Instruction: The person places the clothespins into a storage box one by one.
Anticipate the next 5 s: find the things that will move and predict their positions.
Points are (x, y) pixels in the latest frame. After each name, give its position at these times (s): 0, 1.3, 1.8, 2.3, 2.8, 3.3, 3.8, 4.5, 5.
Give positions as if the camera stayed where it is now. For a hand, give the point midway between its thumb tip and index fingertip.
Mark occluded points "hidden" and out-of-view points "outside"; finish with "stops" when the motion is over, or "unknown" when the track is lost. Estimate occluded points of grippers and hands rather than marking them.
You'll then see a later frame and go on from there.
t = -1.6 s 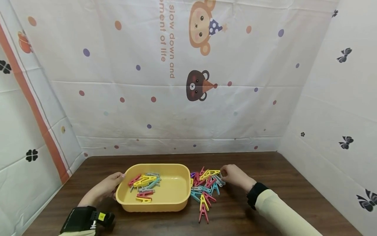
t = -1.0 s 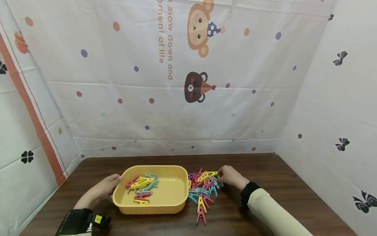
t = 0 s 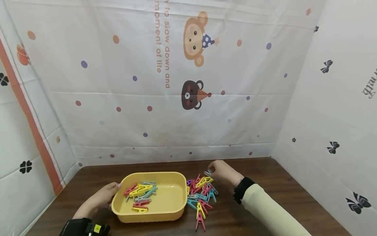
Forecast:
gray clothespin: (209, 173) (135, 182) (132, 192) (130, 197) (128, 207) stops
right hand: (211, 175) (132, 186) (131, 193) (132, 196) (155, 165) (205, 172) (210, 182) (210, 183) (211, 178)

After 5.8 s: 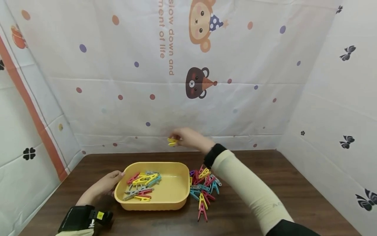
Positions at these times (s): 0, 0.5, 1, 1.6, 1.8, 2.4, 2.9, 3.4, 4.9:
yellow clothespin: (173, 142) (135, 165) (137, 182) (137, 181) (143, 175) stops
gray clothespin: (217, 182) (217, 182) (217, 182) (217, 182) (217, 182) (217, 182) (217, 182) (218, 178) (212, 151)
right hand: (172, 142) (135, 167) (137, 186) (137, 187) (140, 178) (192, 162) (216, 174) (216, 178) (213, 152)

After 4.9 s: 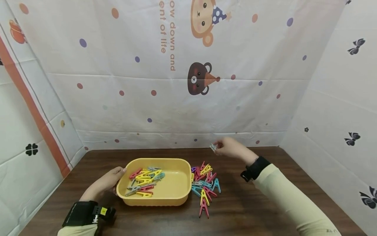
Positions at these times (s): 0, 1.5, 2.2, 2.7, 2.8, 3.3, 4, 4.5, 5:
gray clothespin: (214, 147) (137, 170) (149, 175) (160, 174) stops
right hand: (215, 149) (136, 173) (152, 184) (153, 169) (157, 163) (203, 174) (218, 186) (215, 188) (220, 189)

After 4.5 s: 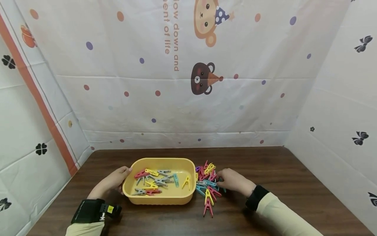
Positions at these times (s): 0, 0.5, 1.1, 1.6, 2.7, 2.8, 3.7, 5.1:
blue clothespin: (221, 186) (223, 182) (219, 163) (175, 150) (154, 179) (155, 179) (163, 182) (163, 182)
right hand: (218, 187) (222, 187) (217, 167) (171, 153) (153, 180) (155, 182) (191, 167) (212, 197)

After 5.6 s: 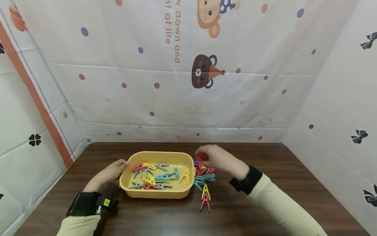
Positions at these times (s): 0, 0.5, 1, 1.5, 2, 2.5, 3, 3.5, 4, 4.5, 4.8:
red clothespin: (203, 157) (155, 144) (147, 161) (157, 170) stops
blue clothespin: (209, 177) (209, 177) (209, 177) (209, 177) (209, 177) (209, 177) (209, 177) (207, 177) (208, 171) (176, 138) (151, 149)
right hand: (199, 162) (151, 148) (145, 166) (155, 170) (169, 148) (199, 165) (207, 178) (206, 181) (208, 174) (173, 143) (150, 152)

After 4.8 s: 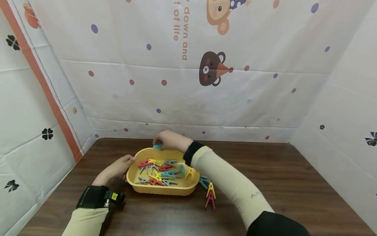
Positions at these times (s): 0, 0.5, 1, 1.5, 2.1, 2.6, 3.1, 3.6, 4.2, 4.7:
blue clothespin: (158, 146) (146, 168) (148, 177) (153, 174) stops
red clothespin: (210, 201) (210, 201) (210, 201) (210, 201) (210, 201) (212, 205) (214, 208) (194, 149) (153, 150) (156, 161)
right hand: (156, 149) (147, 171) (149, 179) (173, 146) (213, 195) (209, 211) (211, 209) (188, 156) (151, 154) (157, 162)

